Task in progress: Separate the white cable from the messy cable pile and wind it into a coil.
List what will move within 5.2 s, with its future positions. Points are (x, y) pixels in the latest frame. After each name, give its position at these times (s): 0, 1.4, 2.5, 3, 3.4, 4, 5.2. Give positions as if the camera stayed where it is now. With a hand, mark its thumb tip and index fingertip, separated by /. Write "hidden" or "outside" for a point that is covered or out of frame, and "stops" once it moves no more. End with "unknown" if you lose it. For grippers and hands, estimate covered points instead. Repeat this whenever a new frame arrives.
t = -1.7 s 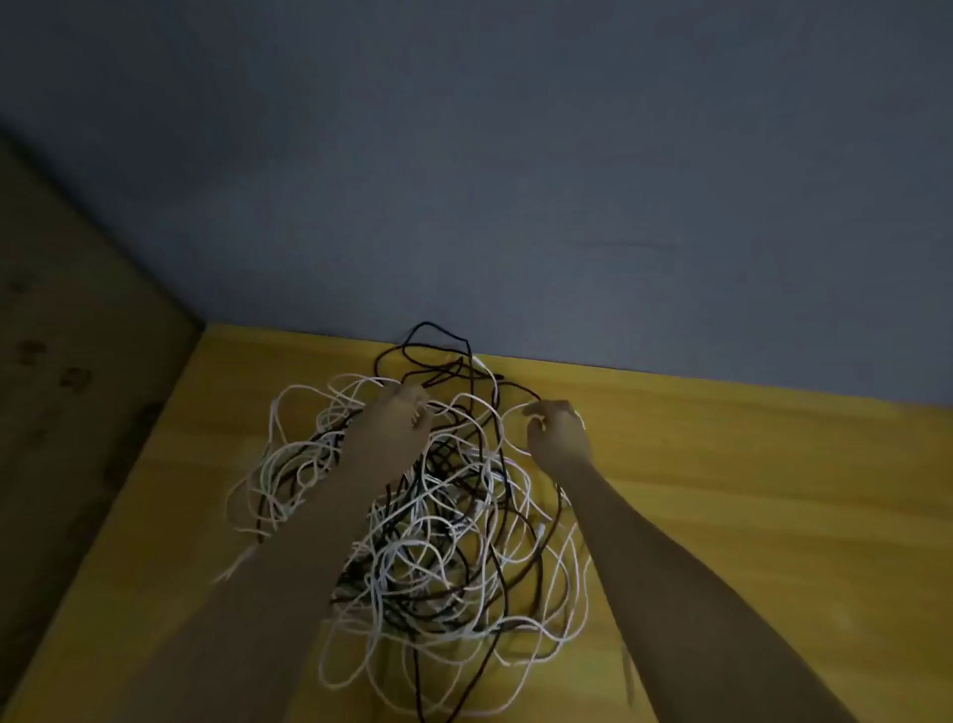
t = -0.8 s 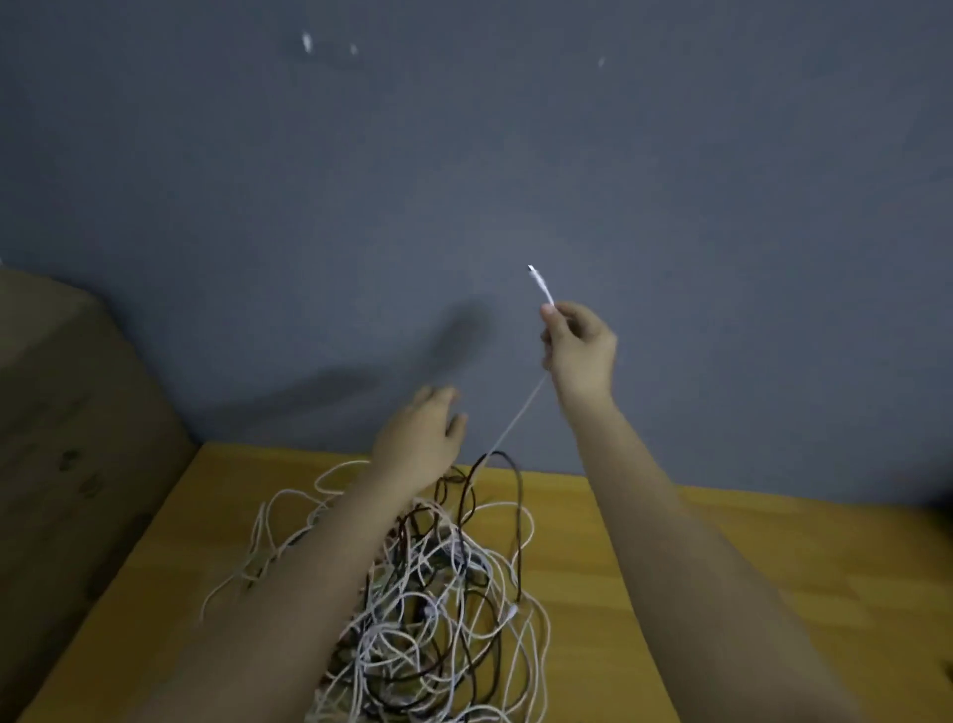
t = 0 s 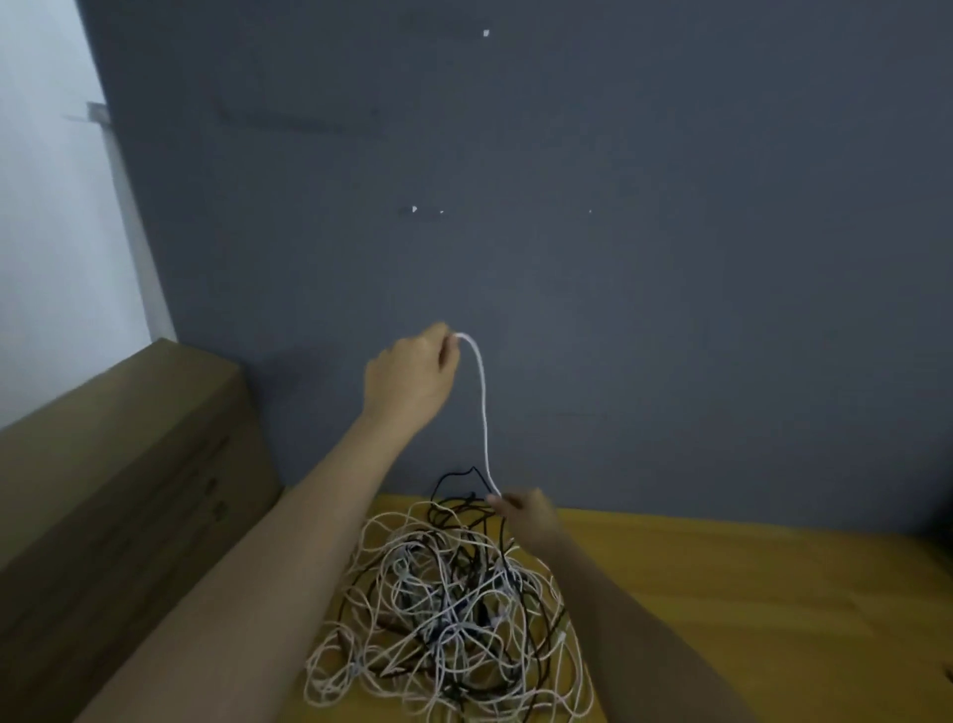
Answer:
white cable: (479, 380) (499, 540) (553, 636) (642, 681) (577, 657) (547, 659) (574, 718)
left hand: (449, 333)/(441, 351) (472, 511)/(477, 539) (519, 612)/(529, 643) (524, 719)/outside outside (544, 628)/(564, 648) outside
right hand: (493, 499)/(501, 528) (542, 565)/(540, 557) (580, 662)/(568, 678) (777, 675)/(751, 658) (626, 614)/(630, 619) (572, 722)/(554, 687) (645, 703)/(633, 683)

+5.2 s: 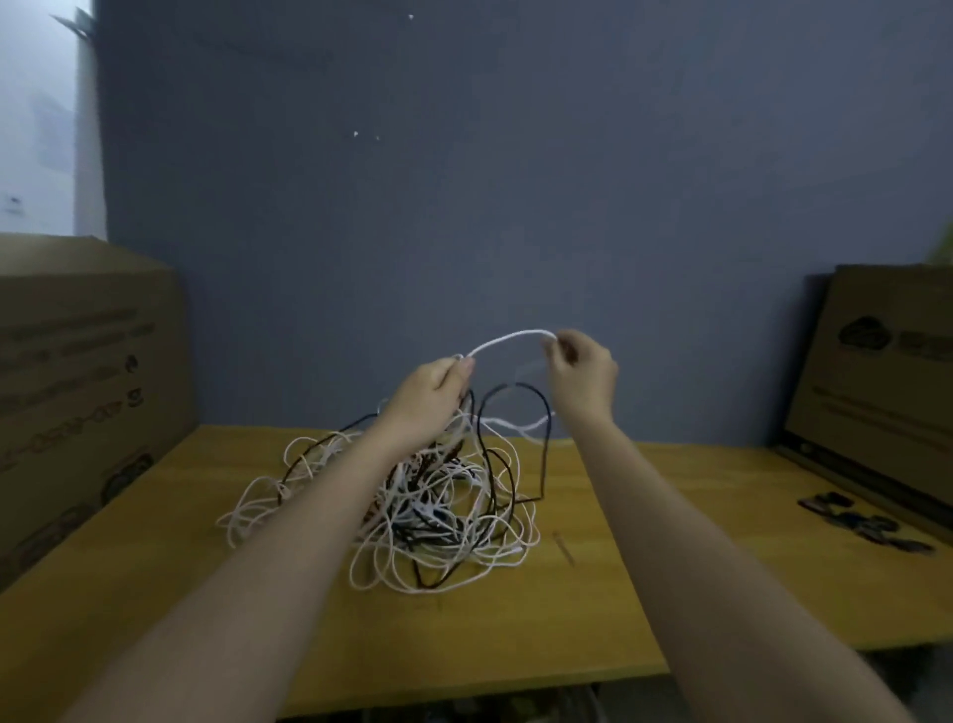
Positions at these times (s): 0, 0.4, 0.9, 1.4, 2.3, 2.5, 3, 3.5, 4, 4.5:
white cable: (503, 340) (469, 366) (481, 356) (434, 317) (427, 369) (442, 341) (469, 373) (460, 334) (443, 331) (448, 338)
tangled pile of black and white cables: (432, 507) (432, 507) (421, 485) (438, 472) (438, 472) (438, 472) (451, 473) (452, 466) (457, 441) (455, 430)
left hand: (471, 353)/(461, 392) (444, 359)/(442, 389) (461, 418)/(447, 409) (420, 352)/(394, 348) (421, 305)/(428, 322) (460, 342)/(455, 357) (490, 375)/(479, 398) (457, 322)/(463, 344) (463, 328)/(447, 354) (450, 373)/(437, 364)
right hand: (554, 337)/(545, 343) (496, 422)/(505, 439) (501, 353)/(497, 368) (492, 347)/(498, 365) (463, 446)/(465, 434) (456, 412)/(465, 424) (498, 413)/(493, 405) (531, 376)/(516, 370) (490, 350)/(486, 360) (514, 322)/(510, 333)

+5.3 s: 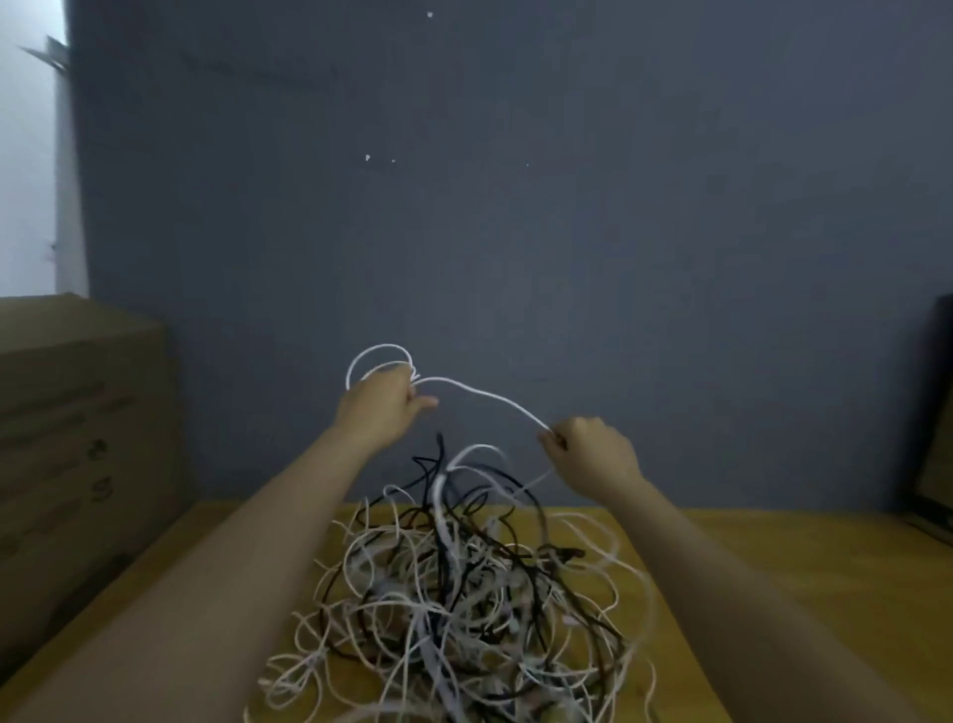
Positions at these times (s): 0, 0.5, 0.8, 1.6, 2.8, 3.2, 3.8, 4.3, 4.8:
white cable: (417, 377) (477, 410) (460, 393) (470, 493) (440, 375) (424, 366) (451, 402) (476, 370) (416, 252)
tangled pile of black and white cables: (462, 611) (462, 611) (462, 611) (462, 611) (441, 555) (438, 603) (465, 579) (478, 433) (476, 303)
left hand: (433, 396)/(405, 399) (454, 350)/(459, 396) (492, 379)/(491, 387) (495, 511)/(463, 520) (456, 369)/(463, 385) (445, 353)/(456, 373) (479, 394)/(461, 423) (484, 398)/(476, 387) (413, 263)/(405, 263)
right hand: (547, 431)/(569, 463) (509, 456)/(517, 485) (466, 530)/(466, 510) (504, 528)/(493, 505) (475, 431)/(469, 429) (452, 485)/(460, 495) (502, 430)/(503, 449) (498, 370)/(498, 384) (533, 273)/(536, 293)

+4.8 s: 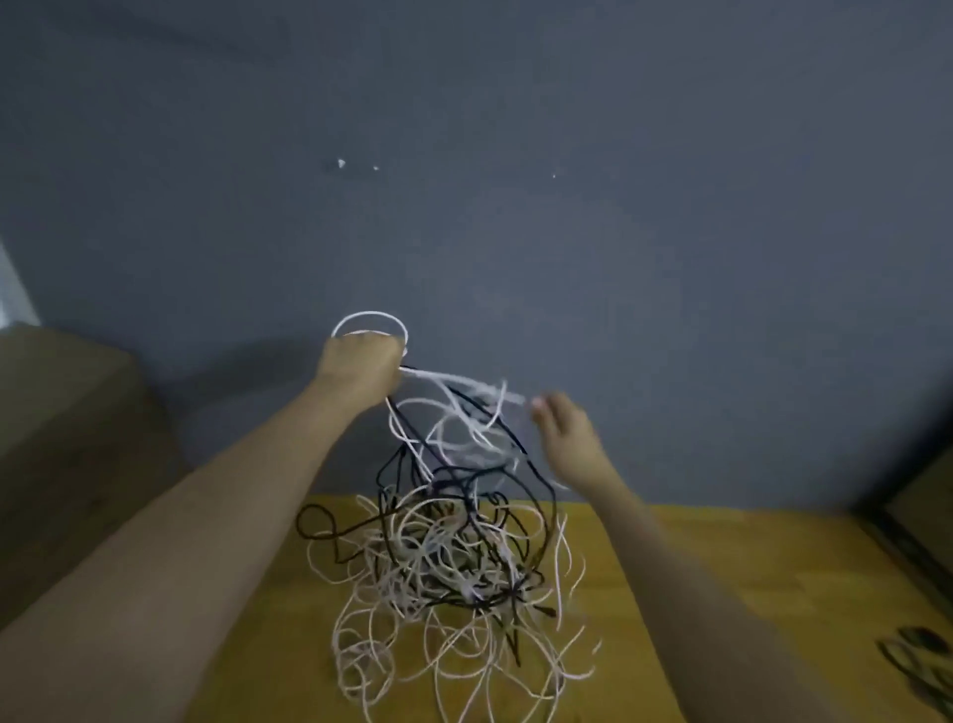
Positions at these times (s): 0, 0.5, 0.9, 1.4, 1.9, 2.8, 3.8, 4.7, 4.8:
white cable: (402, 355) (360, 295) (384, 347) (409, 424) (447, 483) (468, 283) (424, 336) (446, 544) (448, 546)
tangled pile of black and white cables: (454, 559) (377, 566) (354, 592) (378, 614) (378, 614) (426, 531) (395, 570) (413, 635) (411, 634)
left hand: (399, 362)/(390, 353) (358, 318)/(347, 298) (404, 365)/(363, 371) (417, 413)/(401, 452) (468, 517)/(456, 517) (494, 297)/(473, 312) (444, 349)/(418, 363) (464, 554)/(442, 565) (466, 557)/(450, 571)
right hand: (536, 398)/(535, 422) (482, 317)/(474, 337) (512, 328)/(508, 350) (485, 425)/(483, 454) (507, 462)/(487, 465) (518, 387)/(520, 394) (460, 407)/(468, 422) (482, 612)/(483, 585) (481, 606)/(483, 598)

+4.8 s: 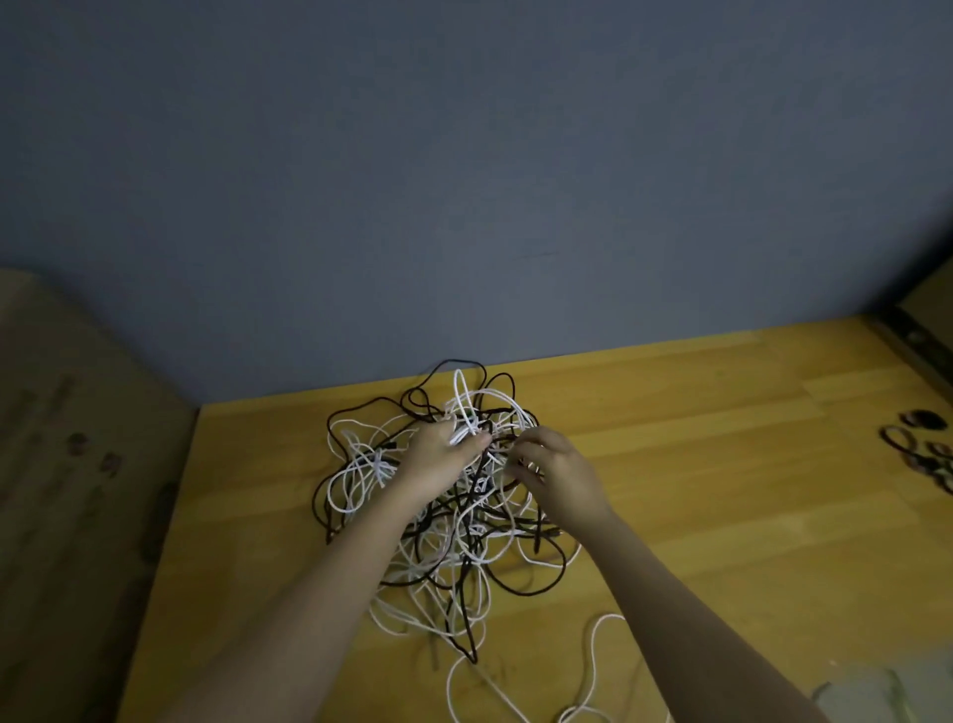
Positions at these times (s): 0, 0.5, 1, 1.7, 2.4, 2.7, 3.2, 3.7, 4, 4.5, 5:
white cable: (465, 420) (448, 370) (487, 263) (491, 473) (424, 136) outside outside (272, 32) (389, 235) (429, 341) (493, 349)
tangled pile of black and white cables: (444, 507) (456, 510) (452, 505) (446, 530) (456, 473) (423, 347) (325, 231) (391, 460) (419, 495) (424, 512) (447, 514)
left hand: (487, 428)/(471, 444) (471, 378)/(458, 382) (474, 209)/(476, 243) (516, 490)/(469, 494) (442, 119)/(458, 158) outside unknown
right hand: (509, 470)/(510, 462) (509, 417)/(497, 405) (489, 352)/(473, 353) (501, 492)/(504, 459) (520, 230)/(509, 254) outside outside (535, 225)/(530, 224) (538, 355)/(528, 347) (488, 380)/(483, 389) (538, 366)/(527, 369)

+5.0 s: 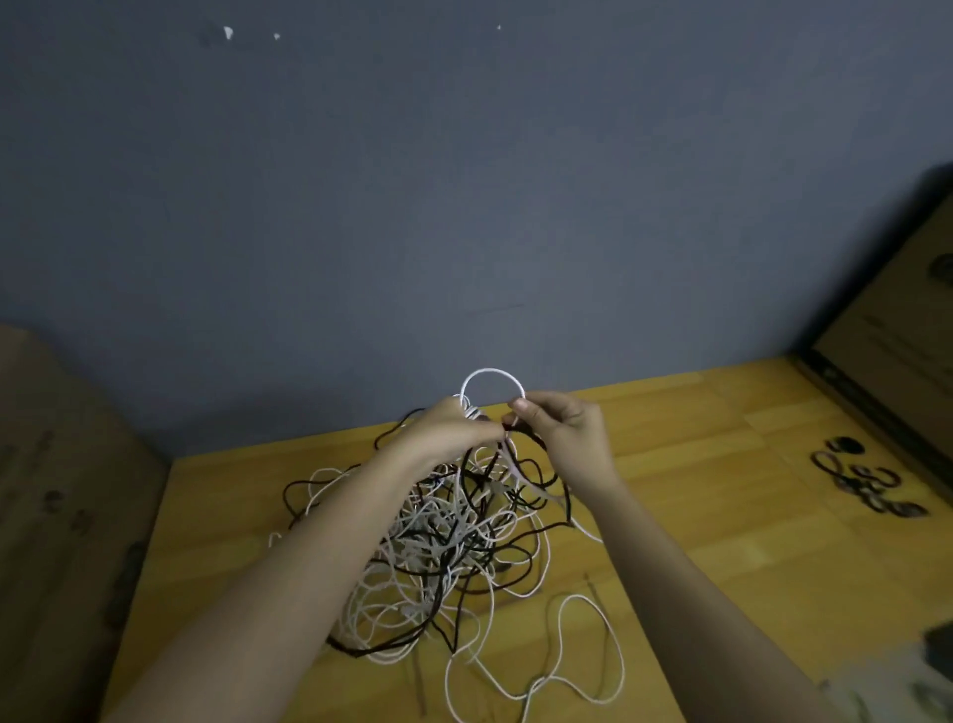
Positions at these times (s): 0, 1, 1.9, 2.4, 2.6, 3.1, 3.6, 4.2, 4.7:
white cable: (476, 391) (496, 342) (503, 290) (461, 306) (463, 289) (495, 155) (485, 75) (441, 282) (430, 165)
tangled pile of black and white cables: (439, 544) (449, 533) (459, 503) (443, 528) (451, 527) (457, 474) stops
left hand: (501, 432)/(492, 434) (529, 386)/(523, 377) (531, 336)/(505, 335) (460, 309)/(439, 315) (464, 295)/(443, 308) (492, 100)/(483, 173) outside/(448, 10) (476, 280)/(460, 311) (443, 119)/(430, 176)
right hand: (517, 404)/(508, 406) (559, 304)/(548, 307) (563, 234)/(546, 235) (588, 317)/(597, 338) (576, 296)/(573, 338) (629, 67)/(612, 71) (540, 82)/(528, 131) (494, 305)/(485, 292) (517, 281)/(533, 307)

